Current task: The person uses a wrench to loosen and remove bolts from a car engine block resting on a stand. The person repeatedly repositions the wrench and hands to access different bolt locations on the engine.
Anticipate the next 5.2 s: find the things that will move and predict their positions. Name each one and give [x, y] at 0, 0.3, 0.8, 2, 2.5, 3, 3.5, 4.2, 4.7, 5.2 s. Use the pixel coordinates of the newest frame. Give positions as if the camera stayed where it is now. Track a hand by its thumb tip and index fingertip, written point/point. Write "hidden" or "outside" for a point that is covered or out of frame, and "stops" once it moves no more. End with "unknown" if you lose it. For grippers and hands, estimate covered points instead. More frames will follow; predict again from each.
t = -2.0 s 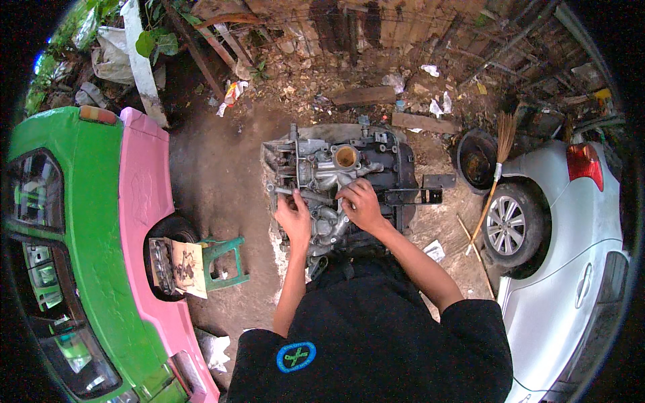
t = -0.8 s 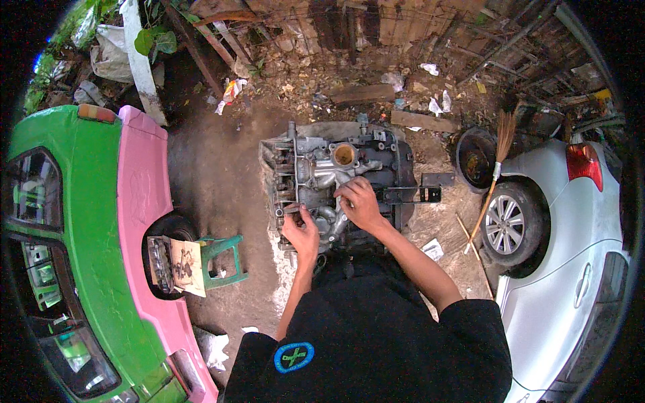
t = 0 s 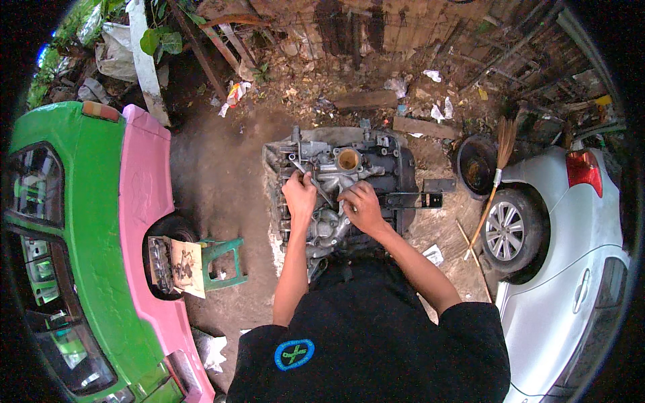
silver metal wrench: [312, 181] [300, 182] [308, 207] [313, 202] [310, 198] [314, 194] [308, 198] [313, 181] [301, 178] [310, 204]
left hand: [306, 172]/[303, 177] [290, 174]/[292, 181] [303, 207]/[302, 210] [311, 200]/[309, 204] [307, 195]/[305, 199] [312, 189]/[307, 194] [304, 193]/[302, 197] [308, 172]/[303, 175] [291, 171]/[292, 179] [308, 203]/[306, 206]

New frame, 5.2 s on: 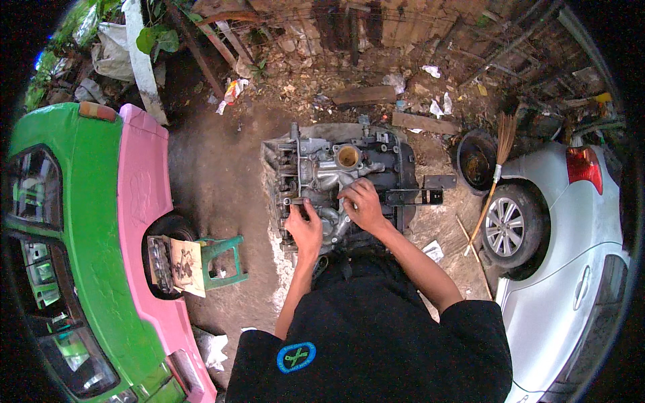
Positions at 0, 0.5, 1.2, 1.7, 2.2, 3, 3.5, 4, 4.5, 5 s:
silver metal wrench: [309, 201] [316, 206] [305, 202] [312, 177] [309, 200] [314, 206] [310, 204] [302, 197] [311, 179] [308, 196]
left hand: [307, 201]/[305, 203] [314, 208]/[312, 208] [300, 200]/[299, 202] [304, 166]/[301, 173] [301, 195]/[303, 202] [310, 209]/[309, 210] [308, 204]/[306, 206] [295, 196]/[294, 203] [313, 171]/[309, 180] [304, 189]/[305, 200]

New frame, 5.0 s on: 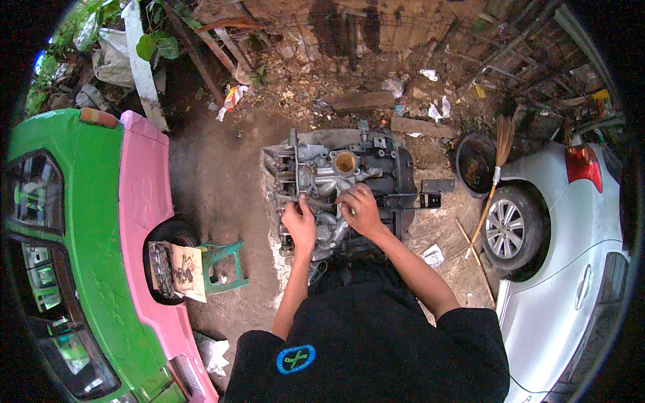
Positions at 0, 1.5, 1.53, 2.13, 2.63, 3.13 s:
silver metal wrench: [306, 201] [309, 188] [309, 185] [298, 183] [315, 210] [312, 212]
left hand: [303, 194]/[304, 205] [313, 187]/[305, 193] [315, 186]/[307, 190] [301, 181]/[302, 189] [314, 208]/[313, 212] [316, 209]/[313, 212]

